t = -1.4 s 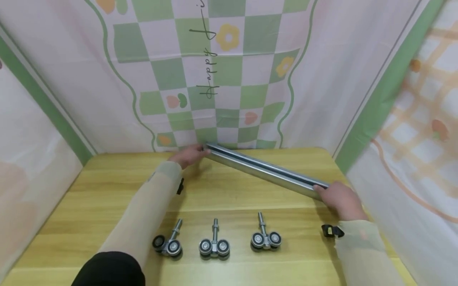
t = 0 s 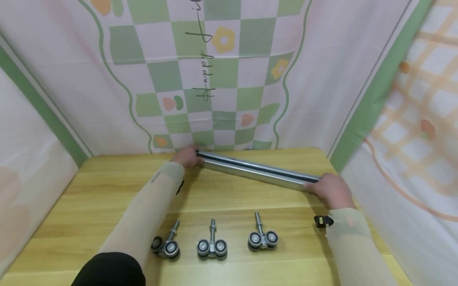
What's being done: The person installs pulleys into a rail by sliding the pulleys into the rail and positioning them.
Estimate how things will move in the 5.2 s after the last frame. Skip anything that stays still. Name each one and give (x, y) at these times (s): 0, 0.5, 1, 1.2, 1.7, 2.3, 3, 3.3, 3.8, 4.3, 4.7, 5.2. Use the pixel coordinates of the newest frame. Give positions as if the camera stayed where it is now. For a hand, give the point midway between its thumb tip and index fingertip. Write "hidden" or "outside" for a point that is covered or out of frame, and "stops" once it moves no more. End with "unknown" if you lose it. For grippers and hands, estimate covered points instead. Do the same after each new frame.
silver metal channel rail: (256, 170) (248, 170) (241, 169) (238, 168) (232, 168) (227, 167) (222, 166) (221, 167) (218, 173) (215, 178) (214, 181) (213, 184)
left hand: (211, 156) (202, 158) (196, 159) (193, 160) (185, 162) (179, 162) (175, 163) (173, 165) (169, 172) (165, 178) (163, 181) (161, 183)
right hand: (321, 188) (313, 183) (307, 176) (303, 173) (297, 168) (294, 165) (289, 163) (288, 164) (287, 168) (287, 172) (287, 175) (286, 178)

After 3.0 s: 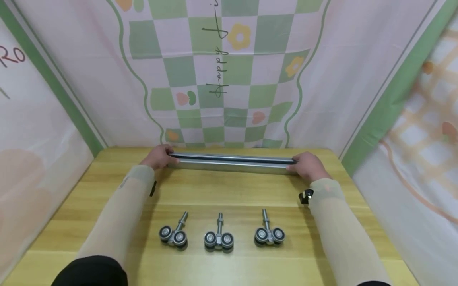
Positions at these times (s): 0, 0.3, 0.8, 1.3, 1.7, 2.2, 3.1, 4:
silver metal channel rail: (232, 163) (231, 164) (228, 169) (225, 174) (224, 177) (223, 180) stops
left hand: (186, 158) (184, 160) (180, 166) (175, 172) (174, 175) (172, 177) stops
right hand: (300, 163) (298, 164) (297, 167) (297, 172) (296, 175) (295, 177) (296, 175) (292, 182)

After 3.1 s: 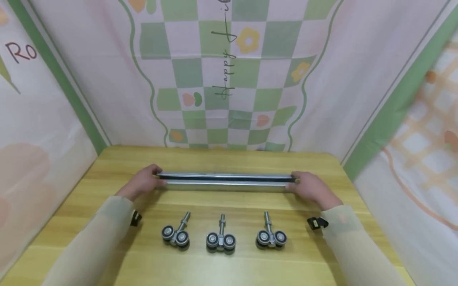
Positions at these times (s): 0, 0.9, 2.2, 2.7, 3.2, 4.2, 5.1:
right hand: (299, 178) (295, 185) (291, 204) (285, 206) (281, 208) (277, 215) (275, 216)

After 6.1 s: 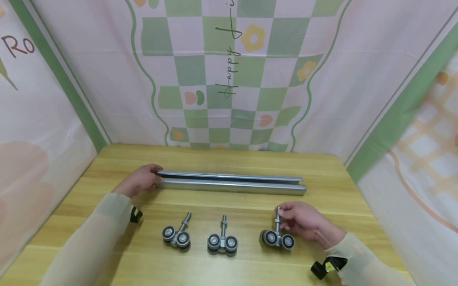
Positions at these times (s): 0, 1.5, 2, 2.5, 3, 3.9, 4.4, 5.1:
four-wheel metal pulley with bolt: (278, 234) (292, 215) (295, 211) (294, 211) (290, 212) (289, 213) (291, 212) (305, 205)
right hand: (285, 214) (305, 197) (309, 196) (307, 199) (304, 203) (301, 205) (306, 201) (323, 193)

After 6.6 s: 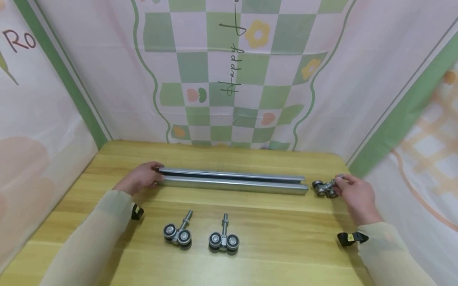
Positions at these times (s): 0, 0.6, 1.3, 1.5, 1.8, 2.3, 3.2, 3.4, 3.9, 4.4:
four-wheel metal pulley with bolt: (326, 188) (324, 186) (316, 184) (314, 184) (314, 184) (314, 184) (308, 183) (308, 184) (304, 182) (298, 181)
right hand: (345, 176) (339, 175) (330, 175) (328, 175) (329, 175) (328, 175) (322, 169) (322, 170) (317, 171) (311, 170)

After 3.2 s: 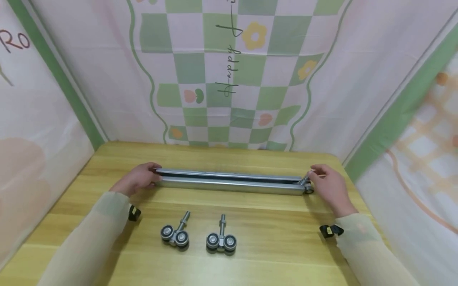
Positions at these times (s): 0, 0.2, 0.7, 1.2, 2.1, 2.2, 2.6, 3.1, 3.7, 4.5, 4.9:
four-wheel metal pulley with bolt: (305, 184) (305, 184) (301, 182) (294, 181) (287, 181) (285, 180) (277, 179) (266, 179) (246, 178) (232, 177) (226, 177)
right hand: (318, 169) (318, 170) (314, 171) (308, 171) (299, 171) (298, 171) (289, 171) (277, 171) (258, 171) (242, 171) (235, 170)

